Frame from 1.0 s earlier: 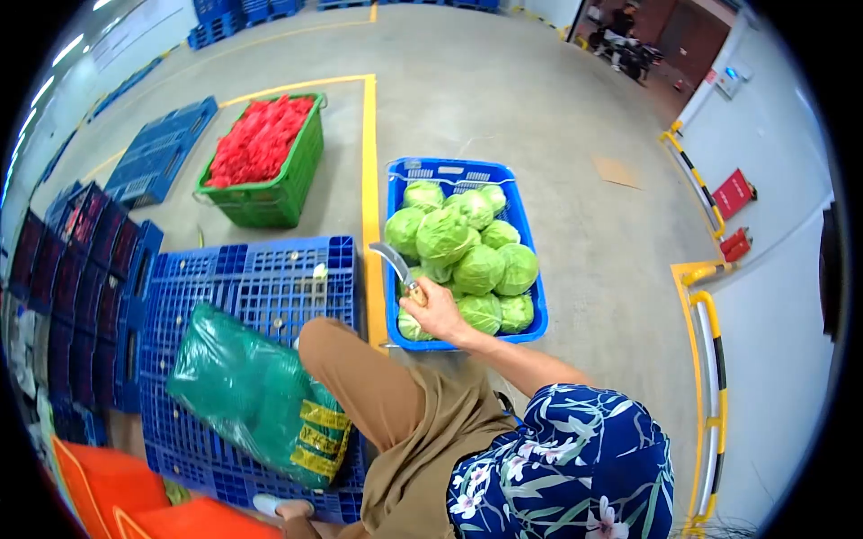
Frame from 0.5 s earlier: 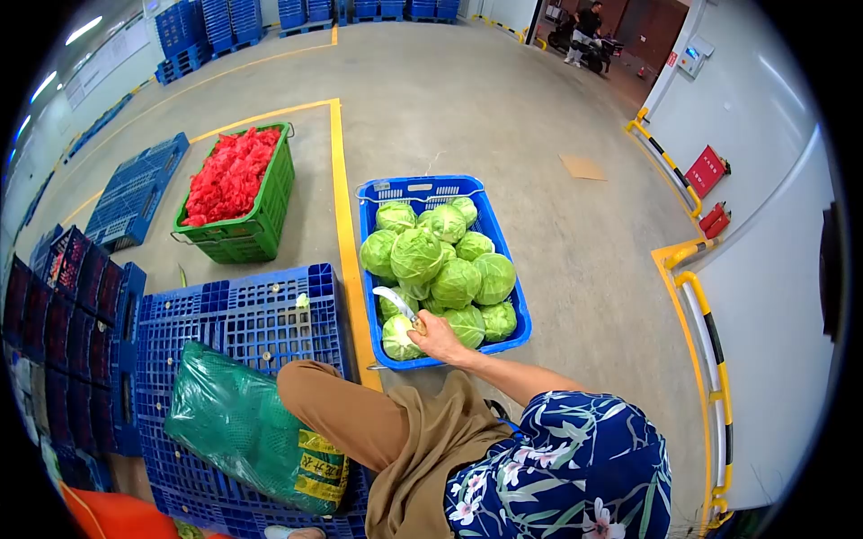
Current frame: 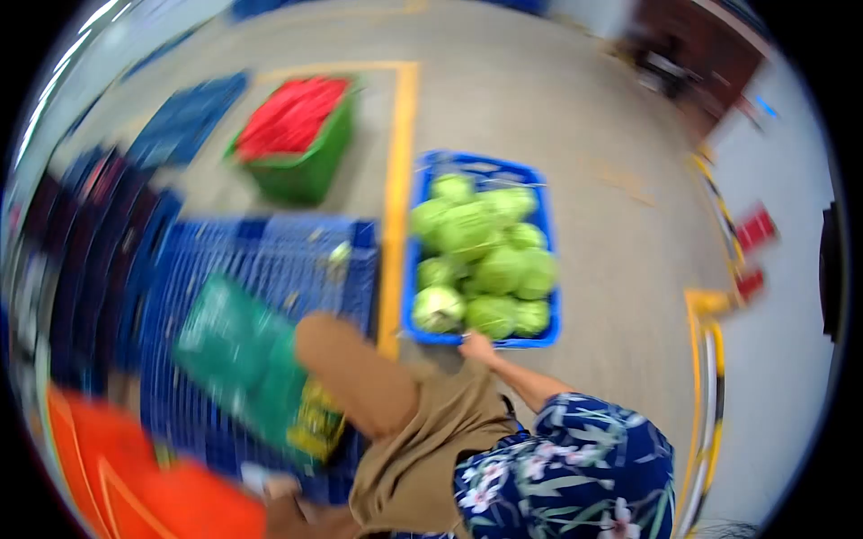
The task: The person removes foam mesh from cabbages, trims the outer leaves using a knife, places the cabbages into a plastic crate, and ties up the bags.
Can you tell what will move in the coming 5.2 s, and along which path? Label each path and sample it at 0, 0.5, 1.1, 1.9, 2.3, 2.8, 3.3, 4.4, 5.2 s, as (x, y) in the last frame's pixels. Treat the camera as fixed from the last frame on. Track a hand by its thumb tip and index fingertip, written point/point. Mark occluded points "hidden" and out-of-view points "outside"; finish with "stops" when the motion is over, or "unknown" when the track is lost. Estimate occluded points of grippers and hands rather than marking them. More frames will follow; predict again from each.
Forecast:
curved knife with wooden handle: hidden hidden (349, 286) (463, 272) (448, 310) (451, 312) hidden (260, 273) (431, 254)
left hand: (227, 477)/(208, 470) outside outside outside outside (288, 516)/(282, 515) (318, 532)/(315, 531) (568, 430)/(566, 426) (587, 437)/(595, 427)
right hand: (465, 345)/(472, 340) (420, 279)/(425, 275) (358, 314)/(374, 305) (460, 298)/(465, 295) (448, 327)/(456, 321) (450, 331)/(454, 321) (438, 298)/(440, 286) (291, 275)/(289, 271) (448, 259)/(445, 255)

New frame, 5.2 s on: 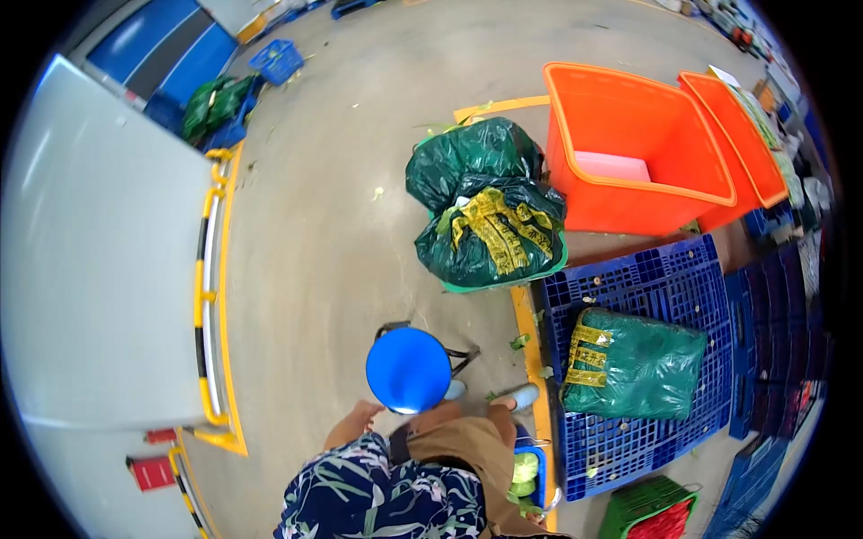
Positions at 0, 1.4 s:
curved knife with wooden handle: (550, 505) (482, 465)
left hand: (387, 407)/(376, 409) (465, 441)/(459, 441)
right hand: (539, 507)/(540, 508) (462, 470)/(467, 474)

